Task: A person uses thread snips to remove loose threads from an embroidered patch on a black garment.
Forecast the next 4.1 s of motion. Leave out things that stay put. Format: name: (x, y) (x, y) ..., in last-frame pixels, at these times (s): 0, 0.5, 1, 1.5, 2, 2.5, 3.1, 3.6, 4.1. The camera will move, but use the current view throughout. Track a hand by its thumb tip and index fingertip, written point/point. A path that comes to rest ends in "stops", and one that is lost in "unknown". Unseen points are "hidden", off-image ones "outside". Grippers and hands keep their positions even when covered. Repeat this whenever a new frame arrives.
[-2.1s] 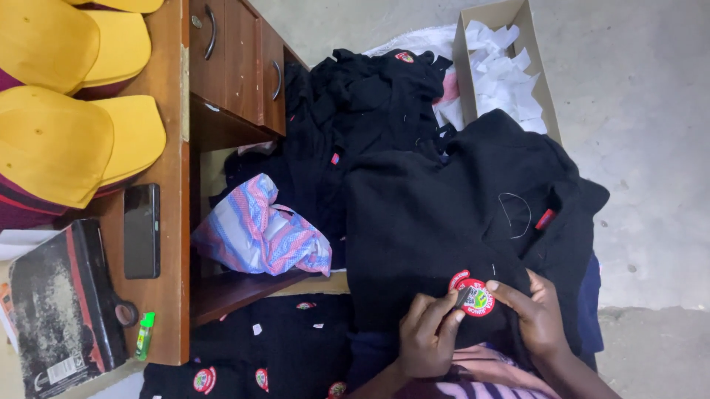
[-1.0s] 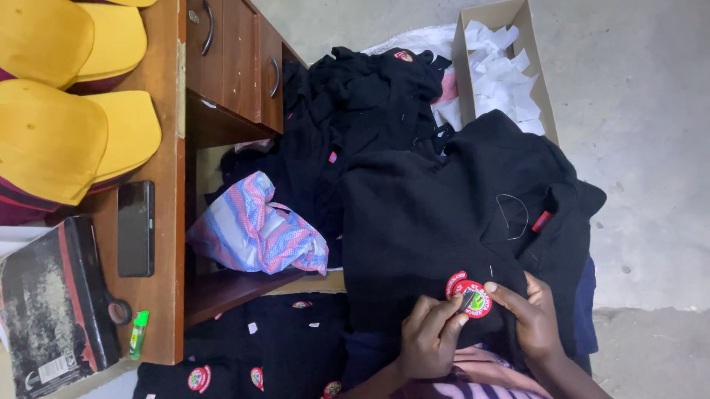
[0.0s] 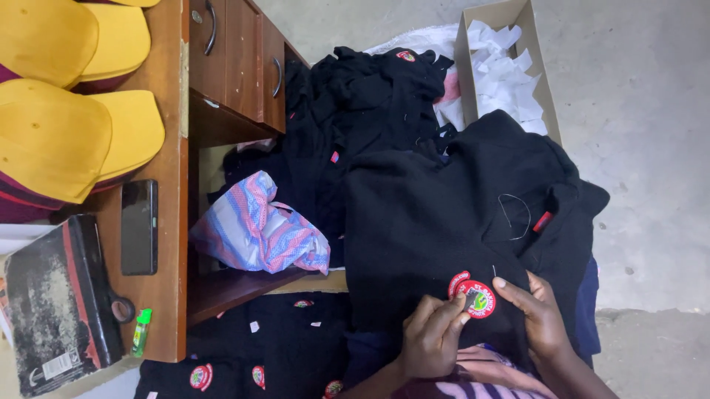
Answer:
purple thread snips: (464, 307) (461, 306) (457, 305) (454, 303) (462, 306) (461, 305) (461, 300) (464, 300) (450, 292)
left hand: (463, 316)/(463, 298) (486, 357)/(491, 339) (449, 317)/(469, 302) (473, 316)/(460, 272) (473, 312)/(466, 286) (470, 314)/(465, 284) (466, 308)/(464, 284) (467, 305)/(465, 282) (461, 307)/(468, 291)
right hand: (493, 281)/(489, 278) (492, 279)/(485, 271) (492, 277)/(481, 267) (489, 279)/(486, 275) (490, 276)/(503, 290) (488, 277)/(496, 287) (488, 277)/(499, 289) (490, 276)/(492, 281) (489, 271)/(480, 266)

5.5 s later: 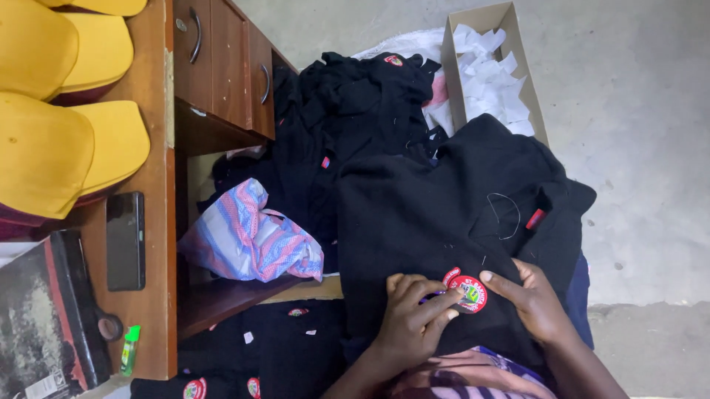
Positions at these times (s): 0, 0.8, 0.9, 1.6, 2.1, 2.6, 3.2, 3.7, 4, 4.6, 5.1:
purple thread snips: (442, 298) (443, 297) (443, 299) (445, 297) (435, 306) (435, 310) (438, 304) (440, 332) (440, 328) (442, 321) (444, 318)
left hand: (455, 309)/(461, 295) (457, 303)/(464, 297) (456, 303)/(463, 298) (459, 302)/(464, 293) (448, 314)/(451, 299) (447, 316)/(448, 303) (451, 308)/(453, 298) (451, 334)/(439, 314) (451, 331)/(439, 312) (451, 327)/(442, 310) (450, 324)/(445, 309)
right hand: (482, 275)/(479, 276) (482, 277)/(473, 269) (483, 276)/(474, 268) (482, 277)/(472, 269) (480, 286)/(473, 274) (479, 286)/(472, 270) (480, 289)/(475, 269) (485, 298)/(496, 269) (487, 295)/(513, 267) (483, 293)/(508, 266) (484, 285)/(512, 270)

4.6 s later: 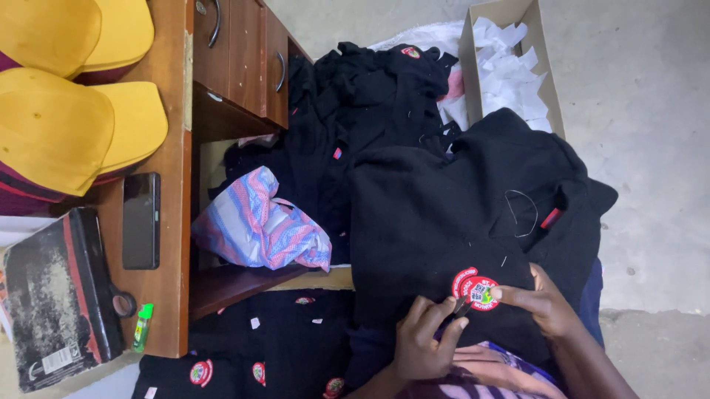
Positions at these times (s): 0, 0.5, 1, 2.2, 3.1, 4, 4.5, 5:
purple thread snips: (454, 314) (457, 310) (454, 311) hidden (155, 280) stops
green lighter: (142, 327) (142, 327) (142, 327) (142, 327) (142, 327) (141, 314) (433, 265) (427, 291)
black sweater with red patch: (477, 222) (477, 222) (478, 225) (477, 222) (445, 217) (443, 245) (455, 236) (466, 226)
left hand: (463, 320)/(454, 302) (462, 317)/(458, 302) (461, 314)/(453, 302) (446, 374)/(454, 357) (169, 266)/(141, 263) (144, 381)/(137, 372) (436, 275)/(441, 276) (416, 280)/(438, 302)
right hand: (495, 289)/(521, 263) (497, 282)/(525, 268) (494, 284)/(494, 268) (510, 275)/(519, 266) (457, 223)/(445, 215) (424, 283)/(419, 252) (492, 290)/(479, 251) (503, 279)/(484, 255)

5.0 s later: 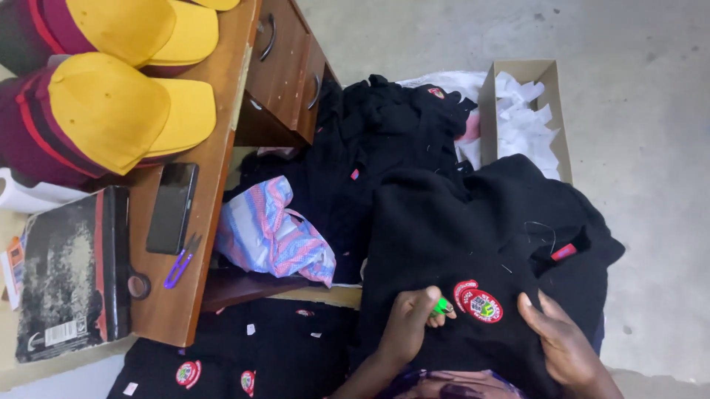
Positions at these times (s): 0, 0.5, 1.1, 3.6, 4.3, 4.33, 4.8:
purple thread snips: (182, 262) (182, 262) (182, 262) (182, 262) (306, 213) (314, 207) (321, 180)
green lighter: (438, 307) hidden hidden (142, 289) (156, 294) stops
black sweater with red patch: (486, 246) (485, 248) (482, 245) hidden (492, 236) (490, 238) (513, 244)
left hand: (435, 290)/(452, 314) (442, 287)/(447, 314) (451, 290)/(456, 313) (133, 302)/(119, 292) (312, 225)/(305, 213) (321, 211)/(314, 209) (329, 179)/(325, 181)
right hand: (518, 298)/(500, 276) (503, 311)/(487, 281) (499, 307)/(480, 279) unknown

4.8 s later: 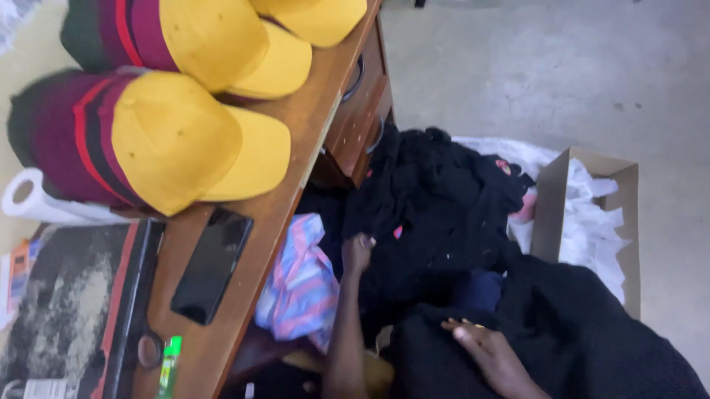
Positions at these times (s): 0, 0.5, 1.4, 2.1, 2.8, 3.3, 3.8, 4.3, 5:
purple thread snips: (366, 241) (379, 286) outside hidden hidden outside outside outside outside
black sweater with red patch: (427, 244) (465, 333) outside (683, 348) outside outside outside outside outside
left hand: (376, 242)/(370, 243) outside outside (398, 330)/(408, 322) outside/(683, 374) outside outside outside outside
right hand: (458, 336)/(443, 328) (489, 345)/(490, 331) outside outside outside outside outside outside outside

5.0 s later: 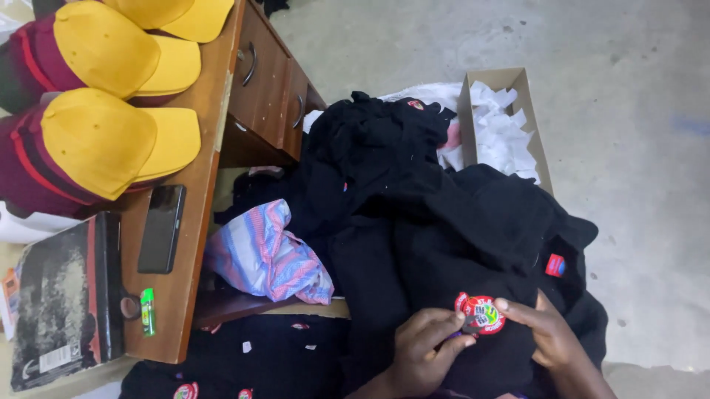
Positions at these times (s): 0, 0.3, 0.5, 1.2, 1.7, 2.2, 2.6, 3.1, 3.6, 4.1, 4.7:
purple thread snips: (460, 330) (452, 319) (455, 314) (454, 310) (456, 308) (460, 313) (462, 313) (465, 311) (455, 305) (460, 305) (455, 308)
left hand: (473, 336)/(461, 318) (462, 327)/(451, 310) (467, 323)/(454, 306) (458, 317)/(448, 302) (460, 315)/(452, 301) (466, 321)/(455, 304) (471, 322)/(457, 304) (471, 317)/(465, 303) (464, 315)/(451, 299) stops
right hand: (498, 300)/(486, 280) (506, 300)/(500, 281) (509, 309)/(505, 293) (504, 296)/(498, 289) (509, 302)/(506, 293) (495, 341)/(502, 302) (496, 341)/(503, 303) (508, 320)/(509, 300) (508, 336)/(507, 302) (520, 332)/(508, 302) (512, 302)/(510, 292)

